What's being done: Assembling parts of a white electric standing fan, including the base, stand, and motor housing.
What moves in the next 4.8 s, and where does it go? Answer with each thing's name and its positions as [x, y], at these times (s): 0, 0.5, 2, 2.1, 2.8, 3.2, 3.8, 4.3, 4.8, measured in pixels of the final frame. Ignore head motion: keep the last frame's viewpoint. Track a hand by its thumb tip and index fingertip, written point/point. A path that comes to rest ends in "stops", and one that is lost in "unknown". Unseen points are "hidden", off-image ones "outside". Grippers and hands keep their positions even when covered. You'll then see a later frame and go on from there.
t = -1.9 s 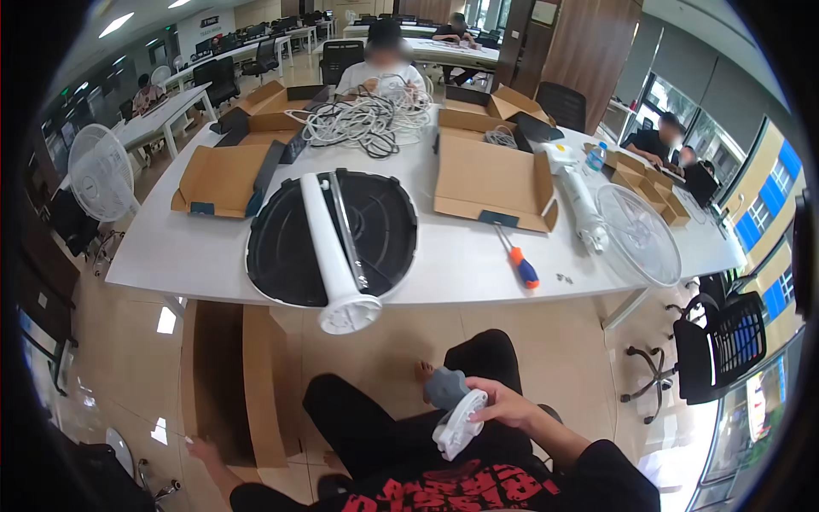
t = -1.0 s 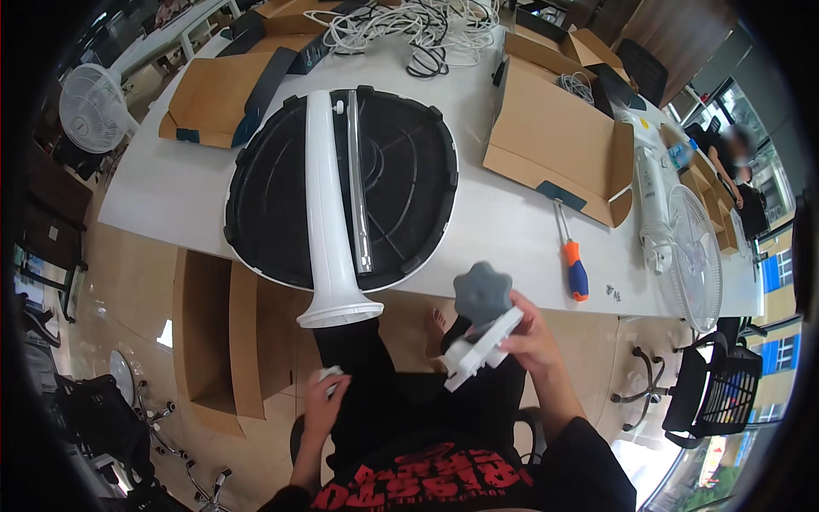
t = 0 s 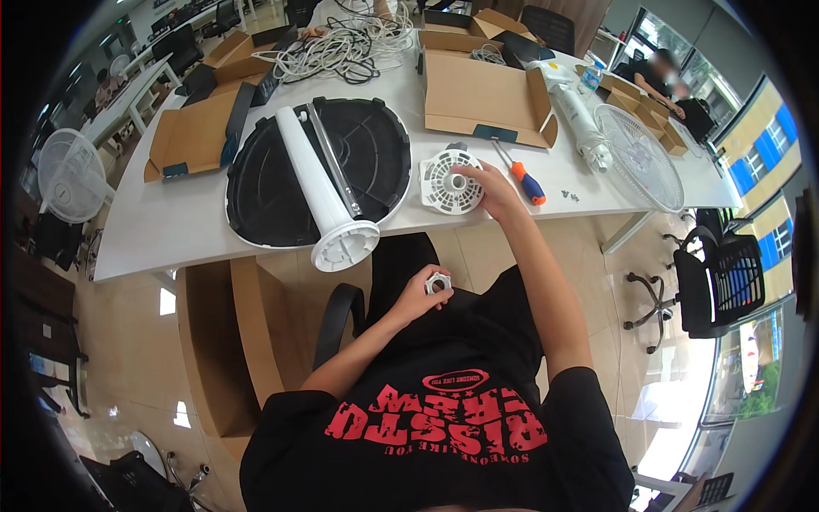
white round slotted motor cover: [453, 182] [458, 177] [544, 160] [545, 160] [527, 161] stops
white plastic lock nut: [438, 284] [441, 271] [446, 267] [447, 267] [445, 280] [484, 211] [505, 174] [517, 153] [521, 150]
left hand: [451, 292]/[448, 276] [454, 276]/[451, 263] [436, 264]/[445, 250] [438, 264]/[445, 250] [440, 275]/[444, 254] [421, 259]/[437, 244] [422, 258]/[433, 249] stops
right hand: [456, 166]/[453, 164] [462, 165]/[469, 153] [556, 164]/[568, 161] [553, 165]/[565, 161] [443, 283]/[437, 263] [471, 216]/[478, 204] [498, 162]/[505, 150] [509, 164]/[516, 150] [513, 155]/[526, 146]

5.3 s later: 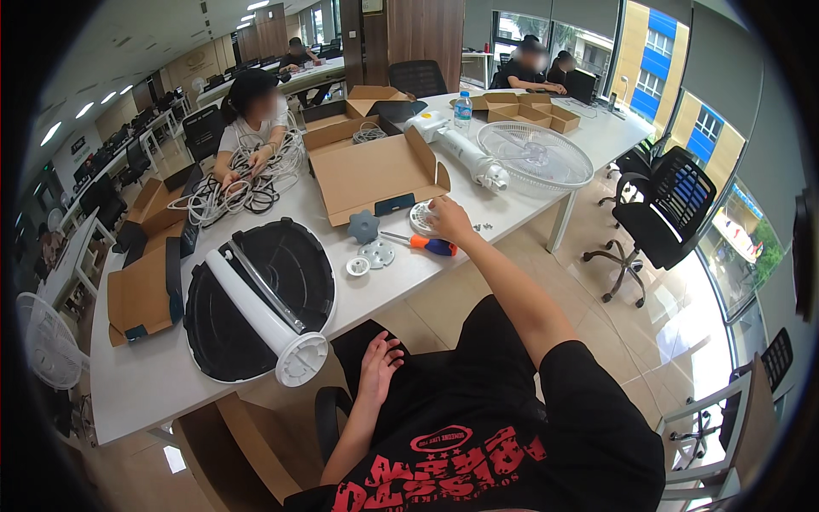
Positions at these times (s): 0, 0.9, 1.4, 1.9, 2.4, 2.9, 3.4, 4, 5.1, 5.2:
white fan stand column: [256, 315] [256, 315] [256, 315] [252, 308] [256, 308] [257, 306] [264, 302] [268, 278] [386, 244] [394, 246]
left hand: [379, 344]/[385, 333] [379, 344]/[385, 334] [378, 346]/[383, 336] [367, 346]/[376, 337] [366, 344]/[378, 334] [371, 344]/[379, 338] [367, 345]/[376, 336] [375, 344]/[380, 334] [382, 350]/[414, 343] [389, 356]/[418, 345]
right hand: [428, 219]/[432, 206] [420, 201]/[423, 195] [294, 311]/[294, 282] [271, 333]/[278, 316] [272, 360]/[270, 312] [280, 313]/[273, 313] [292, 303]/[284, 324] [343, 293]/[318, 309] [386, 298]/[371, 245] [393, 303]/[379, 248]

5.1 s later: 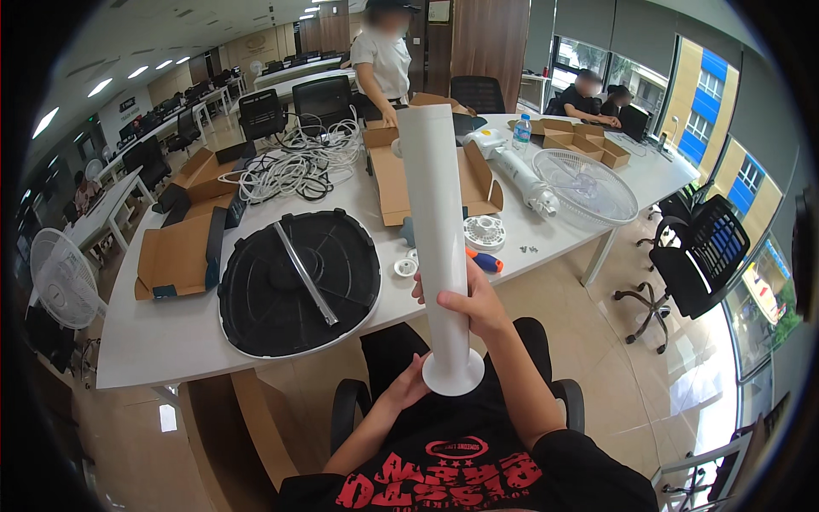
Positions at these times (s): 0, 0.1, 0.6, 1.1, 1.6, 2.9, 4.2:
white fan stand column: [440, 250] [448, 252] [471, 312] [487, 319] [477, 323] [451, 339] [431, 364]
left hand: [415, 352]/[446, 350] [420, 359]/[449, 353] [437, 354]/[448, 354] [450, 354]/[459, 353] [440, 354]/[448, 354] [406, 323]/[403, 289] [381, 345]/[383, 317]
right hand: [439, 299]/[430, 248] [445, 305]/[436, 251] [476, 306]/[471, 254] [494, 309]/[493, 252] [480, 337]/[482, 249] [421, 360]/[407, 295] [410, 395]/[373, 333]

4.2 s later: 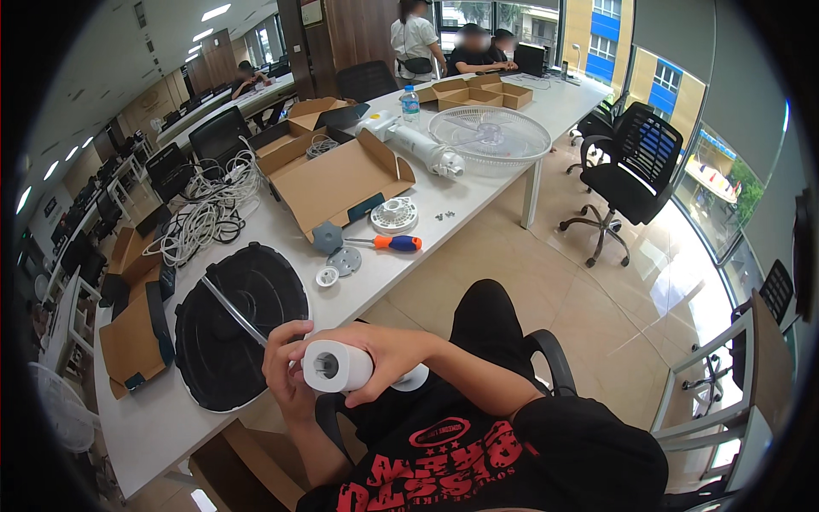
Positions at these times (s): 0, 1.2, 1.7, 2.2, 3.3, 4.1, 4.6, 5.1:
left hand: [308, 367]/[305, 338] [322, 363]/[309, 332] [325, 367]/[304, 333] [308, 363]/[314, 335] [320, 366]/[306, 333] [309, 357]/[315, 334] [307, 372]/[303, 348] [294, 398]/[288, 360]

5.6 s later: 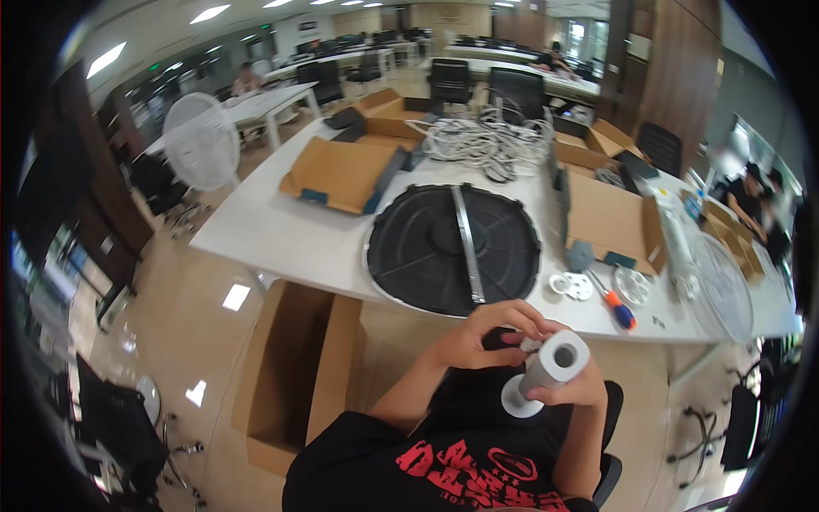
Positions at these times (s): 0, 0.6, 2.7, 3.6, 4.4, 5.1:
white fan stand column: [544, 374] [512, 387] [453, 399] [493, 347] [524, 352] [517, 356]
chrome metal tube: [467, 243] [467, 243] [467, 243] [467, 243] [476, 241] [581, 193]
left hand: [521, 361]/[535, 338] [491, 376]/[499, 352] [377, 412]/[358, 382] [520, 348]/[502, 276] [543, 380]/[547, 300] [532, 364]/[525, 289]
right hand: [528, 400]/[531, 322] [503, 416]/[492, 328] [433, 384]/[395, 329] [559, 282]/[531, 266] [474, 257]/[485, 237] [587, 223]/[587, 188]

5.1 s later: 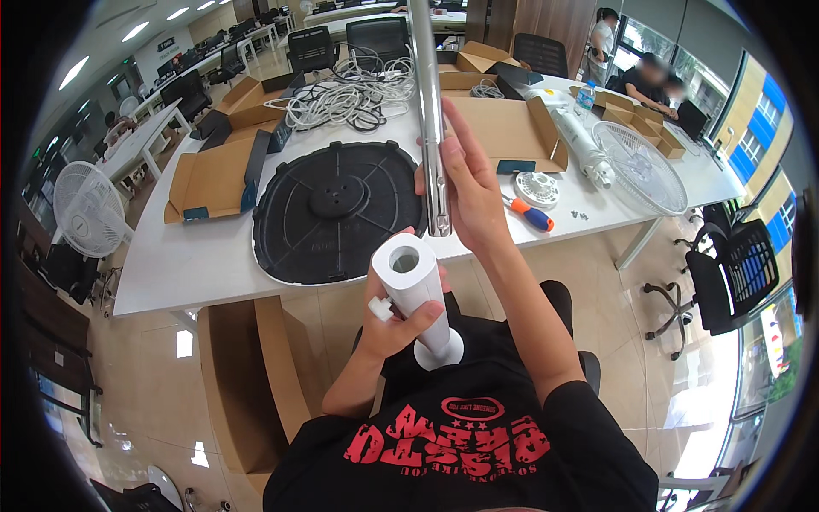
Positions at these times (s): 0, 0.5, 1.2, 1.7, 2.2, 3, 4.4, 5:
white fan stand column: [421, 305] [419, 301] [424, 308] [423, 309] [418, 292] [437, 297] [440, 297] [433, 292]
chrome metal tube: [430, 109] [450, 114] [461, 94] [497, 112] [601, 118] [508, 130] [460, 59] [399, 149]
left hand: [440, 307]/[404, 230] [437, 304]/[402, 229] [437, 304]/[404, 234] [435, 300]/[401, 232] [441, 288]/[408, 221] [460, 290]/[429, 219] [446, 274]/[425, 228] [424, 269]/[408, 224]
right hand: [448, 139]/[442, 103] [464, 156]/[439, 118] [462, 209]/[446, 140] [510, 190]/[488, 119] [608, 112]/[608, 96] unknown

